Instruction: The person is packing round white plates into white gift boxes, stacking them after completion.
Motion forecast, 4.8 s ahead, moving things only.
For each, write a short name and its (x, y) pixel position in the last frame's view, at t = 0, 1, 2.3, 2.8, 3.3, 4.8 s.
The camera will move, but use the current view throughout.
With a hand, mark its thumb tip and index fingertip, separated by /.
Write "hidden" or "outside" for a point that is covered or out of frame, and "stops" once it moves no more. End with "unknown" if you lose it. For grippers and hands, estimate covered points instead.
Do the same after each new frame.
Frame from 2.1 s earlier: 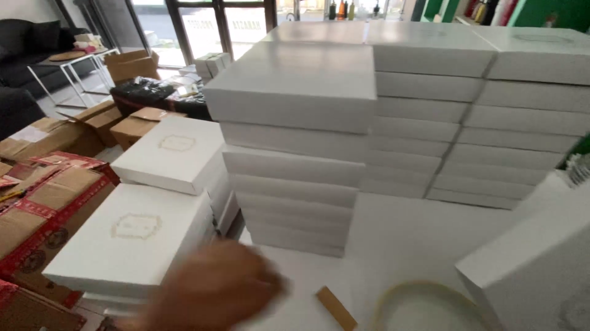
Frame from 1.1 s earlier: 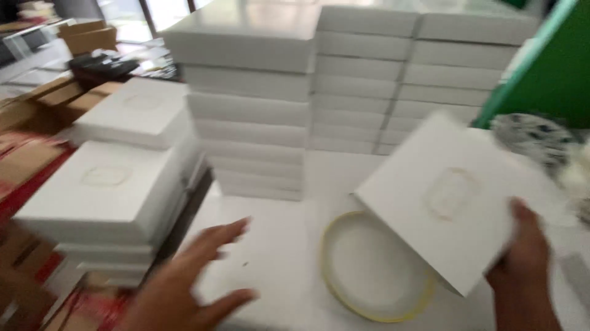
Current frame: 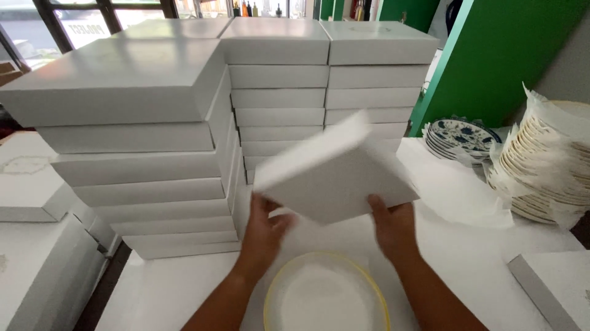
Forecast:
white gift box with gold emblem: (334, 173) (308, 208) (311, 208) (312, 213) (320, 211) (323, 206)
left hand: (292, 213)/(269, 184) (295, 231)/(287, 202) (310, 242)/(289, 212) (301, 236)/(300, 223) (278, 210)/(281, 216) (293, 222)/(271, 192)
right hand: (371, 194)/(376, 180) (338, 220)/(332, 206) (326, 236)/(324, 214) (332, 232)/(330, 221) (371, 213)/(355, 211) (377, 200)/(368, 200)

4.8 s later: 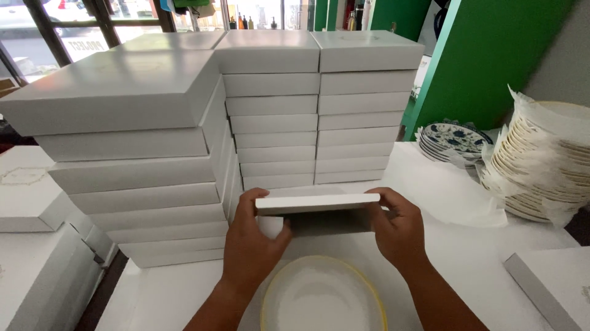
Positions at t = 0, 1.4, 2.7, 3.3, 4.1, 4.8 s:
white gift box with gold emblem: (318, 208) (323, 205) (344, 230) (351, 249) (371, 254) (347, 248)
white plate with yellow rim: (323, 304) (365, 314) (412, 297) (404, 300) hidden hidden
left hand: (289, 225)/(267, 196) (280, 234)/(306, 206) (325, 294)/(334, 294) outside/(373, 322) (315, 237)/(316, 225) (305, 249)/(318, 222)
right hand: (372, 201)/(363, 201) (400, 288)/(384, 278) (450, 320)/(446, 316) (419, 300)/(417, 302) (431, 308)/(432, 270) (390, 314)/(402, 251)

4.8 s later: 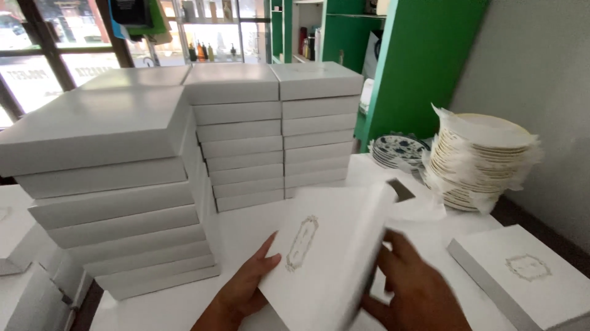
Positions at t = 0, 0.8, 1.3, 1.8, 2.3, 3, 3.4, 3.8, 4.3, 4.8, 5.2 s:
white gift box with gold emblem: (318, 250) (287, 233) (287, 235) (286, 236) (289, 240) (288, 242) (289, 242) (286, 241) stops
left hand: (281, 256)/(291, 231) (242, 230)/(259, 224) (258, 243)/(222, 208) (248, 242)/(239, 224) (238, 237)/(200, 202) (232, 234)/(250, 229) (235, 229)/(250, 222) (226, 233)/(233, 229) (224, 228)/(233, 224) (236, 235)/(237, 227) (226, 228)/(234, 224)
right hand: (357, 298)/(361, 245) (312, 250)/(324, 227) (303, 247)/(316, 228) (314, 236)/(326, 216) (331, 234)/(334, 206) (349, 221)/(333, 212) (346, 218)/(333, 206) (345, 218)/(333, 205) (338, 221)/(334, 196) (320, 228)/(316, 213) (262, 238)/(261, 236)

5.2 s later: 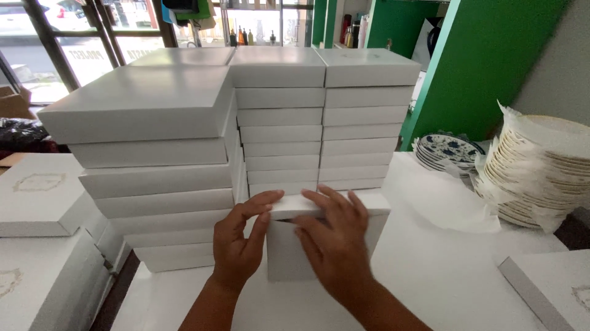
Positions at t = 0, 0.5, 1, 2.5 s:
left hand: (264, 213)/(272, 210) (262, 215)/(275, 210) (276, 224)/(272, 218) (303, 231)/(305, 226)
right hand: (299, 228)/(299, 225) (284, 225)/(284, 223) (287, 226)/(285, 216) (331, 227)/(333, 232)

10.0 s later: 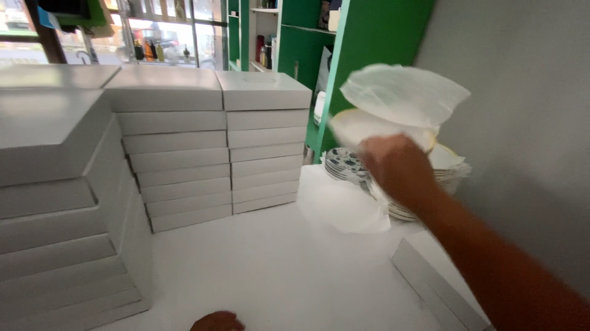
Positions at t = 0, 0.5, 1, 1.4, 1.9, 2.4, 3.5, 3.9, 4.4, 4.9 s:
white plate with yellow rim: (383, 131) (272, 299) (242, 323) (220, 325) (222, 323) (219, 322) (258, 279) (315, 256) (319, 261) (314, 256)
white tissue sheet: (404, 94) (316, 248) (316, 248) (316, 248) (330, 185) (336, 204) stops
white tissue sheet: hidden hidden hidden hidden hidden hidden outside outside (229, 330) (225, 312)
left hand: (236, 329)/(243, 316) (208, 267)/(236, 279) (190, 316)/(217, 299) (180, 316)/(200, 296) (180, 316)/(200, 298) (178, 310)/(202, 297) (168, 275)/(185, 257) (207, 312)/(199, 285) (192, 296)/(190, 302) (179, 275)/(182, 286)
right hand: (361, 152)/(372, 165) outside outside (312, 293)/(315, 264) (379, 167)/(373, 166) (361, 211)/(349, 213) (283, 236)/(287, 239) (331, 226)/(326, 227) (329, 230)/(341, 227) (265, 257)/(269, 265)

